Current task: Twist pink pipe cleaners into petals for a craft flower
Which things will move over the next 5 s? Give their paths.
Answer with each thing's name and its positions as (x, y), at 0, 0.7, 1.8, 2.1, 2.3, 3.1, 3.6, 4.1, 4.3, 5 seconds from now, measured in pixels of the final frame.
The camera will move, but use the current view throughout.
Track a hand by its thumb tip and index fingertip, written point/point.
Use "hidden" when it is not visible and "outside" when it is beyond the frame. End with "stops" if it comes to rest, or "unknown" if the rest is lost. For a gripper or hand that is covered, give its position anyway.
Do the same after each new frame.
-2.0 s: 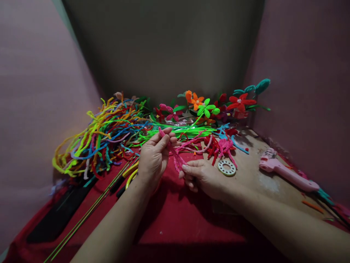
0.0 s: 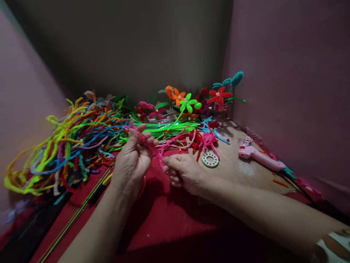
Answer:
pink pipe cleaner bundle: (156, 152) (165, 149) (167, 150) (169, 150) (171, 151) (178, 161) (169, 165) (169, 158) stops
left hand: (140, 130)/(147, 130) (172, 150)/(171, 155) (173, 149)/(172, 153) (172, 149)/(168, 150) (173, 150)/(169, 150) (169, 163)/(169, 165) (170, 164)/(163, 169) (168, 156)/(169, 151) (171, 160)/(175, 161) (170, 155)/(168, 159)
right hand: (163, 158)/(166, 170) (169, 156)/(176, 165) (172, 159)/(176, 163) (172, 158)/(176, 161) (174, 156)/(176, 159) (174, 164)/(177, 165) (175, 164)/(176, 172) (174, 158)/(175, 161) (174, 163)/(176, 165) (171, 160)/(172, 164)

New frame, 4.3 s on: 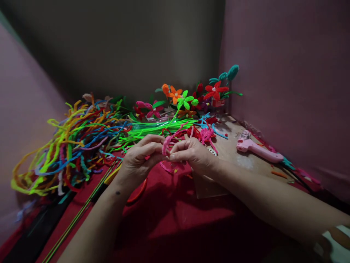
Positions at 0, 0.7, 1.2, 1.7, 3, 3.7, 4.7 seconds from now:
pink pipe cleaner bundle: (166, 152) (164, 152) (170, 154) (170, 162) (171, 169) (169, 166) (164, 163)
left hand: (167, 156)/(170, 156) (166, 151)/(164, 156) (168, 156)/(169, 160) (166, 162)/(161, 169) (167, 153)/(168, 157) (169, 153)/(166, 160) (167, 148)/(161, 157)
right hand: (169, 159)/(172, 161) (167, 157)/(169, 160) (171, 156)/(171, 161) (167, 156)/(172, 163) (164, 161)/(168, 170) (165, 166)/(165, 171) (164, 160)/(169, 166)

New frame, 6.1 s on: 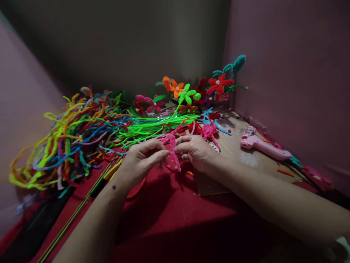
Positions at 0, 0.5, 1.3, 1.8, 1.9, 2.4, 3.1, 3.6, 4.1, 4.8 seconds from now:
pink pipe cleaner bundle: (173, 150) (173, 154) (173, 157) (170, 157) (169, 156) (172, 153) (172, 155) (173, 154) (174, 156) (167, 150)
left hand: (169, 153)/(166, 159) (168, 155)/(167, 161) (167, 157)/(170, 151) (172, 161)/(170, 155) (173, 160)/(169, 153) (175, 159)/(173, 145) (171, 161)/(173, 150) (174, 159)/(171, 152) (173, 154)/(169, 157) (167, 149)/(165, 154)
right hand: (175, 152)/(176, 148) (176, 155)/(179, 153) (172, 154)/(178, 154) (169, 159)/(175, 159) (167, 156)/(172, 159) (170, 149)/(174, 152) (170, 149)/(174, 150) (172, 149)/(174, 150) (172, 150)/(175, 151) (172, 145)/(178, 144)

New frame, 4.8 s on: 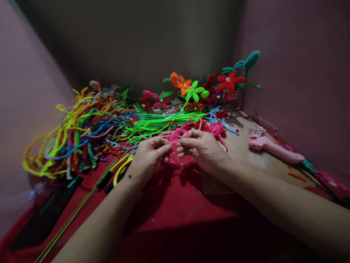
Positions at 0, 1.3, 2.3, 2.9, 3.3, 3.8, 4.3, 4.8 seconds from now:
pink pipe cleaner bundle: (174, 146) (178, 147) (179, 147) (178, 153) (176, 155) (180, 155) (180, 155) (178, 153)
left hand: (174, 146)/(171, 150) (179, 149)/(174, 154) (178, 148)/(177, 147) (177, 151)/(174, 154) (173, 155)/(168, 159) (180, 155)/(178, 156) (178, 158)/(176, 163) (178, 153)/(174, 160)
right hand: (180, 141)/(186, 141) (181, 145)/(179, 149) (178, 139)/(179, 143) (179, 140)/(182, 143) (179, 140)/(182, 144) (176, 143)/(180, 148) (176, 144)/(180, 150) (180, 136)/(186, 145)

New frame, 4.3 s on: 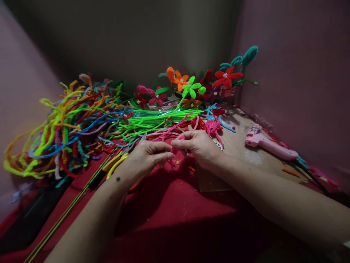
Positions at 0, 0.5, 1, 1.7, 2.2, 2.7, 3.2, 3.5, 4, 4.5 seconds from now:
pink pipe cleaner bundle: (176, 153) (173, 150) (172, 147) (174, 151) (171, 148) (171, 143) (172, 144) (170, 143) (169, 158) (167, 156)
left hand: (174, 156)/(172, 161) (174, 151)/(169, 158) (173, 148)/(168, 157) (175, 145)/(172, 158) (173, 144)/(170, 158) (172, 146)/(170, 153) (174, 147)/(174, 152) (167, 138)/(167, 136) (171, 143)/(168, 151) (172, 146)/(171, 150)
right hand: (171, 142)/(176, 148) (175, 133)/(182, 142) (176, 132)/(177, 140) (172, 136)/(177, 146) (171, 137)/(174, 145) (177, 126)/(177, 141) (171, 141)/(171, 145) (169, 140)/(176, 149) (165, 154)/(173, 159) (166, 158)/(173, 159)

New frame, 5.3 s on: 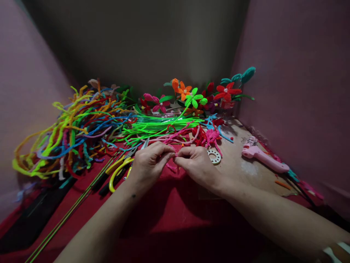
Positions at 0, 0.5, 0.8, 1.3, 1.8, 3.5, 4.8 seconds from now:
scissors with yellow and red handles: (131, 161) (131, 161) (131, 161) (131, 161) (131, 161) (144, 174) hidden
left hand: (173, 155)/(176, 155) (173, 159)/(173, 162) (170, 158)/(170, 162) (174, 159)/(179, 155) (166, 152)/(168, 151) (128, 195)/(137, 179) unknown
right hand: (177, 159)/(179, 167) (177, 161)/(178, 168) (178, 160)/(181, 170) (181, 160)/(181, 168) (180, 161)/(183, 170) (180, 154)/(173, 156) (182, 150)/(178, 154)

